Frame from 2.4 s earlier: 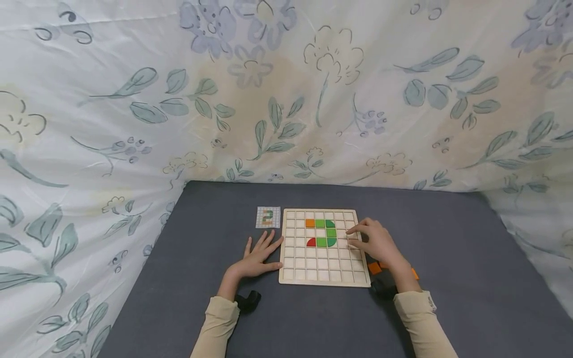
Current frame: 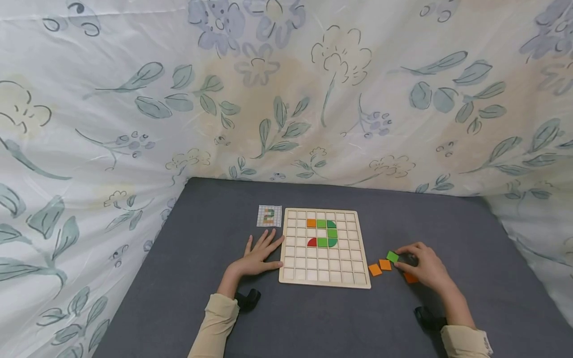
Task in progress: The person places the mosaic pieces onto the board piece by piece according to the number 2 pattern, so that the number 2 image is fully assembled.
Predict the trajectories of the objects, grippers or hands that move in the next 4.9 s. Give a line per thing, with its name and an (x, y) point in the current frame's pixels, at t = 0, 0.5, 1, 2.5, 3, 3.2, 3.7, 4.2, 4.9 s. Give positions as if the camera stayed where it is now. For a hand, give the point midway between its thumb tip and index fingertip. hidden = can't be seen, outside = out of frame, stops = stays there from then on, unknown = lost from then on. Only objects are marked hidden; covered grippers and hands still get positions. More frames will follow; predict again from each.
light green square tile: (392, 257) (390, 254) (371, 247) (319, 245) (315, 248) (313, 251) stops
right hand: (399, 261) (397, 257) (377, 249) (324, 249) (319, 250) (317, 253) stops

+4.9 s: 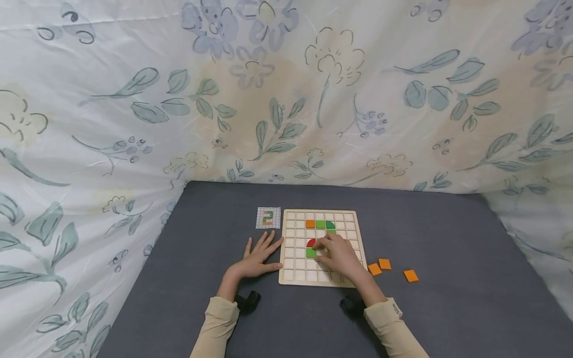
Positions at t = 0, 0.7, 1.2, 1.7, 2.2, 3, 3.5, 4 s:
right hand: (316, 256) (331, 245) (344, 247) (356, 256) (365, 262) (381, 272) (381, 272) (376, 263)

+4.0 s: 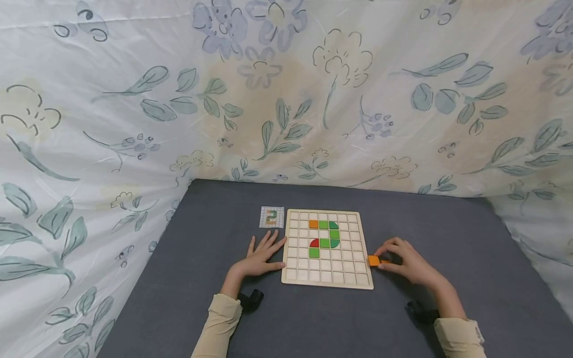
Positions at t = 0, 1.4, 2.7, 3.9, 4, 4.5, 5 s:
orange square tile: (374, 261) (330, 259) (314, 263) stops
right hand: (380, 264) (334, 261) (320, 266) (333, 266) (336, 265) (352, 264) (367, 264)

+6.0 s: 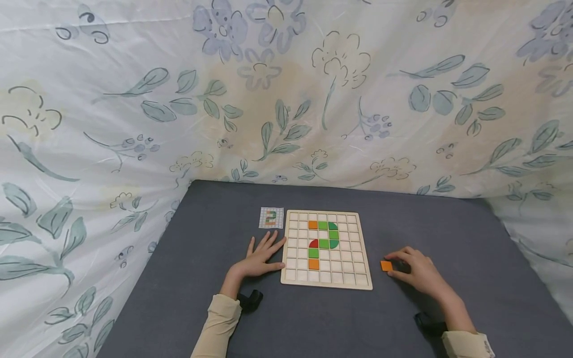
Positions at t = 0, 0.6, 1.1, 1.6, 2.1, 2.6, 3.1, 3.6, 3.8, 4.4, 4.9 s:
orange square tile: (387, 266) (384, 264) (368, 258) (351, 256) (337, 259) (329, 260) (325, 264) stops
right hand: (390, 268) (388, 269) (373, 262) (355, 260) (341, 262) (332, 263) (329, 268) (330, 268) (332, 268) (333, 267) (347, 262)

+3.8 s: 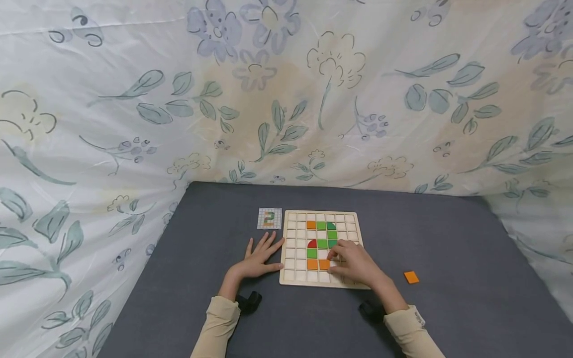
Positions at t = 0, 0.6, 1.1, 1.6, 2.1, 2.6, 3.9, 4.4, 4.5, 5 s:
orange square tile: (411, 277) (411, 277) (411, 277) hidden hidden hidden (408, 275) (396, 270) (393, 268) (382, 264)
right hand: (330, 268) (331, 267) (345, 262) (364, 264) (380, 266) (392, 269) (405, 277) (394, 271) (391, 270) (382, 266)

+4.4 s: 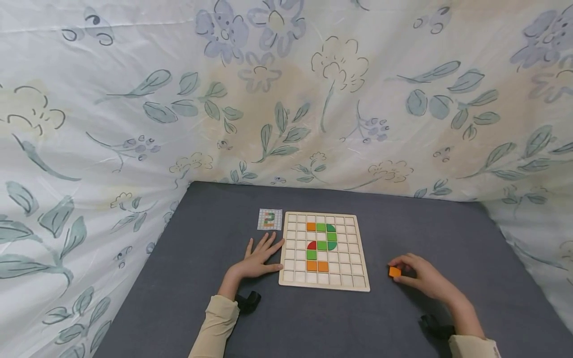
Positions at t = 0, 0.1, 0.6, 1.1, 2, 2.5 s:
orange square tile: (395, 271) (392, 270) (382, 265) (372, 261) (348, 260) (338, 264)
right hand: (393, 273) (391, 272) (381, 268) (371, 264) (346, 264) (337, 267)

